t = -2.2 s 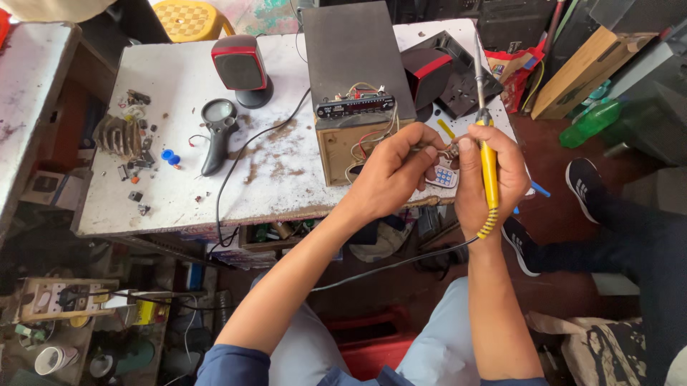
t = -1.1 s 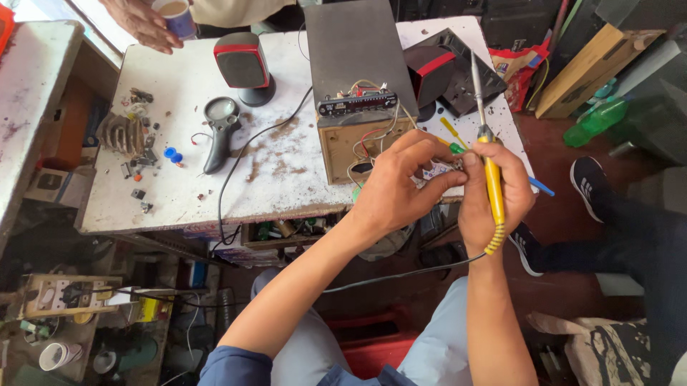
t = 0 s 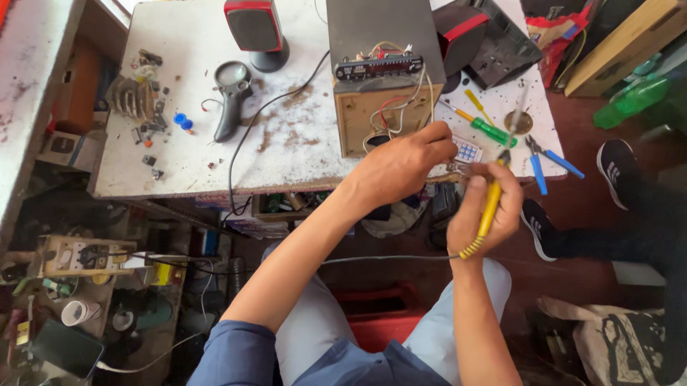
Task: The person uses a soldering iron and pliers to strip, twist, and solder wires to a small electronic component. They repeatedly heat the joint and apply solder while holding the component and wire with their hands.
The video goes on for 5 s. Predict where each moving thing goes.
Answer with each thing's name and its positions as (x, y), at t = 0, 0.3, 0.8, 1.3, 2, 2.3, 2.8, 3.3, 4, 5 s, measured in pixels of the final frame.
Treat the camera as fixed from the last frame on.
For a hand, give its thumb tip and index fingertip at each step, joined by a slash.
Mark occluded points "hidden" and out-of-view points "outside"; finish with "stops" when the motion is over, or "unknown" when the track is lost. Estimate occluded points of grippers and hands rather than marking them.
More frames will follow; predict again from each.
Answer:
yellow soldering iron: (498, 180) (468, 228) (193, 240) (87, 171) (108, 155) stops
small green circuit board with wires: (371, 176) (371, 176) (371, 176) (371, 176) (375, 179) (373, 190) (373, 186) (364, 168) hidden (373, 190)
beige speaker cable: (433, 105) (422, 122) stops
left hand: (429, 165)/(450, 155) (402, 178)/(442, 139) (247, 264)/(246, 250) (105, 176)/(102, 180) (273, 190)/(271, 185) (360, 163)/(352, 143) (370, 130)/(366, 127) (365, 151)/(358, 149) (380, 163)/(382, 156) (396, 182)/(393, 180)
right hand: (479, 179)/(492, 166) (452, 231)/(464, 217) (240, 258)/(216, 236) (277, 252)/(267, 233) (390, 189)/(391, 182) (378, 196)/(378, 189) (394, 196)/(394, 188) (395, 190)/(396, 182) (415, 184)/(417, 169) (408, 186)/(410, 180)

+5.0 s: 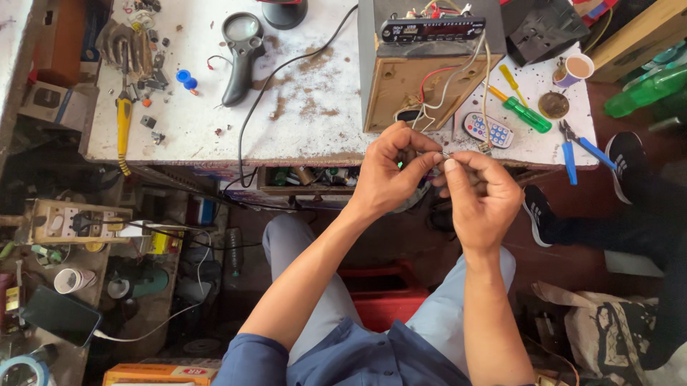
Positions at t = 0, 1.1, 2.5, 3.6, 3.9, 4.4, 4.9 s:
blue-handled cutting pliers: (574, 146) (574, 146) (571, 142) (441, 184) stops
small green circuit board with wires: (401, 164) (405, 156) (414, 153) hidden hidden hidden hidden
right hand: (451, 162)/(452, 155) (438, 159)/(440, 148) (554, 157)/(593, 133) (424, 178)/(429, 164) (422, 176)/(429, 157) stops

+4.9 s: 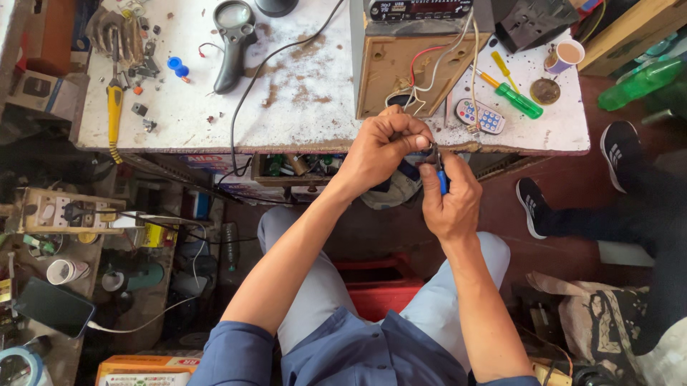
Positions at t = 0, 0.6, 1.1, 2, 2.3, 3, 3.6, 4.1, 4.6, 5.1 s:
blue-handled cutting pliers: (440, 172) (440, 170) (467, 176) (442, 162) (441, 157) (434, 179) (431, 178) (431, 178) (431, 178) (515, 161)
small green circuit board with wires: hidden hidden (399, 155) (393, 145) (395, 145) (386, 159) (383, 162) (383, 162) (384, 163) (389, 153)
left hand: (426, 142)/(427, 139) (426, 142)/(426, 138) (417, 148)/(420, 145) (412, 160)/(416, 152) (409, 157)/(418, 152) (404, 152)/(409, 156) (399, 158)/(404, 163) (399, 158)/(406, 161) (399, 158)/(406, 161) (403, 131)/(408, 133)
right hand: (424, 162)/(434, 143) (424, 161)/(438, 140) (451, 168)/(455, 156) (427, 161)/(431, 160) (424, 161)/(421, 167) (421, 177)/(428, 160) (420, 189)/(426, 164) (421, 189)/(427, 164) (421, 188)/(427, 163) (504, 161)/(500, 153)

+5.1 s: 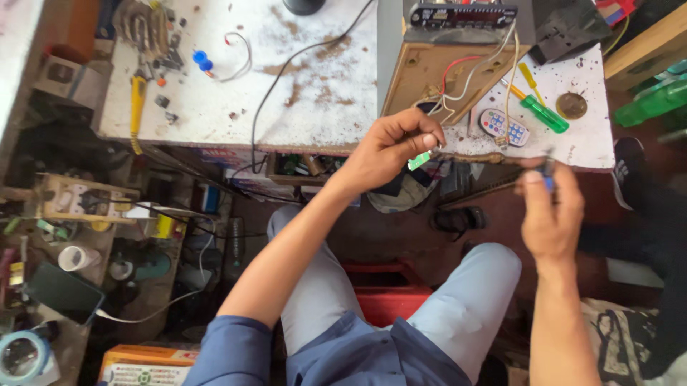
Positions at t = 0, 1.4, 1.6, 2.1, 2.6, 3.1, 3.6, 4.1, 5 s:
blue-handled cutting pliers: (547, 177) (505, 151) (504, 149) (496, 152) (476, 173) (493, 154) (475, 180) (457, 185) (456, 185)
small green circuit board with wires: (419, 160) (427, 147) (431, 146) (420, 152) (419, 163) (419, 154) hidden hidden hidden
left hand: (436, 140)/(440, 141) (452, 141)/(460, 133) (451, 150)/(456, 141) (448, 149)/(445, 145) (446, 149)/(440, 148) (442, 151)/(439, 149) (438, 150)/(435, 144) (440, 158)/(441, 154) (439, 158)/(444, 156)
right hand: (532, 175)/(528, 166) (474, 146)/(471, 151) (475, 149)/(472, 154) (467, 148)/(464, 145) (457, 147)/(461, 151) (469, 143)/(463, 143) (456, 167)/(456, 161) (437, 180)/(437, 173) (436, 182)/(437, 179)

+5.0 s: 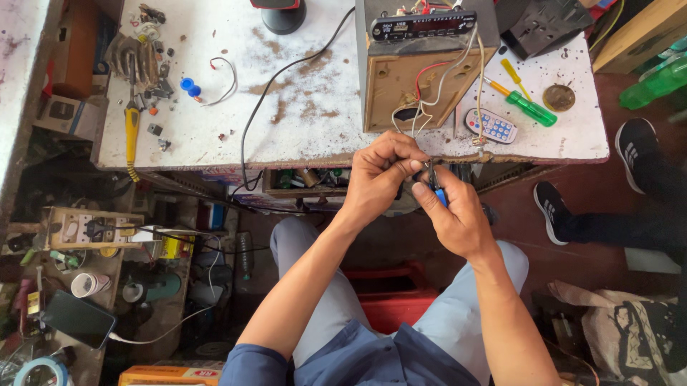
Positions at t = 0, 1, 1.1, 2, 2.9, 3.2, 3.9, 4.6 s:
blue-handled cutting pliers: (437, 188) (460, 187) (455, 187) (441, 182) (438, 183) (440, 180) (516, 197) (524, 137)
right hand: (416, 186)/(418, 183) (440, 180)/(439, 183) (433, 181)/(435, 184) (421, 181)/(418, 169) (422, 177)/(420, 175) (434, 175)/(432, 170) (519, 196)/(510, 171) (512, 143)/(526, 127)

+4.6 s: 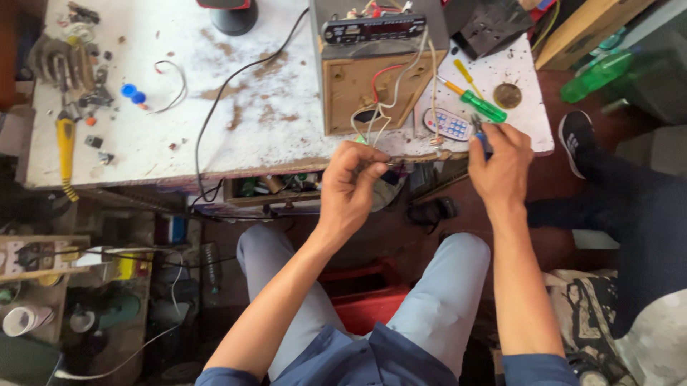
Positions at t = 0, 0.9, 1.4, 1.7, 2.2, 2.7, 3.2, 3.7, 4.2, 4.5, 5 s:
small green circuit board with wires: (361, 140) (362, 160) (363, 171) hidden hidden hidden hidden hidden hidden hidden hidden
round flux tin: (507, 95) (479, 147) (403, 155) (407, 153) (407, 153) (413, 152) (413, 153) (416, 157) (462, 157) (539, 119) (519, 109)
left hand: (382, 166)/(381, 163) (379, 156)/(378, 151) (385, 155)/(389, 148) (395, 157)/(399, 150) (397, 160)/(402, 152) (378, 160)/(402, 144) (395, 166)/(409, 146) (404, 169)/(406, 153) (384, 155)/(391, 152) (379, 159)/(384, 157) (370, 159)/(373, 155)
right hand: (472, 141)/(484, 124) (483, 161)/(526, 122) (391, 174)/(441, 126) (394, 171)/(442, 126) (395, 172)/(443, 123) (400, 170)/(452, 128) (399, 172)/(443, 127) (398, 173)/(437, 131) (449, 175)/(503, 143) (530, 133)/(574, 111) (542, 132)/(559, 116)

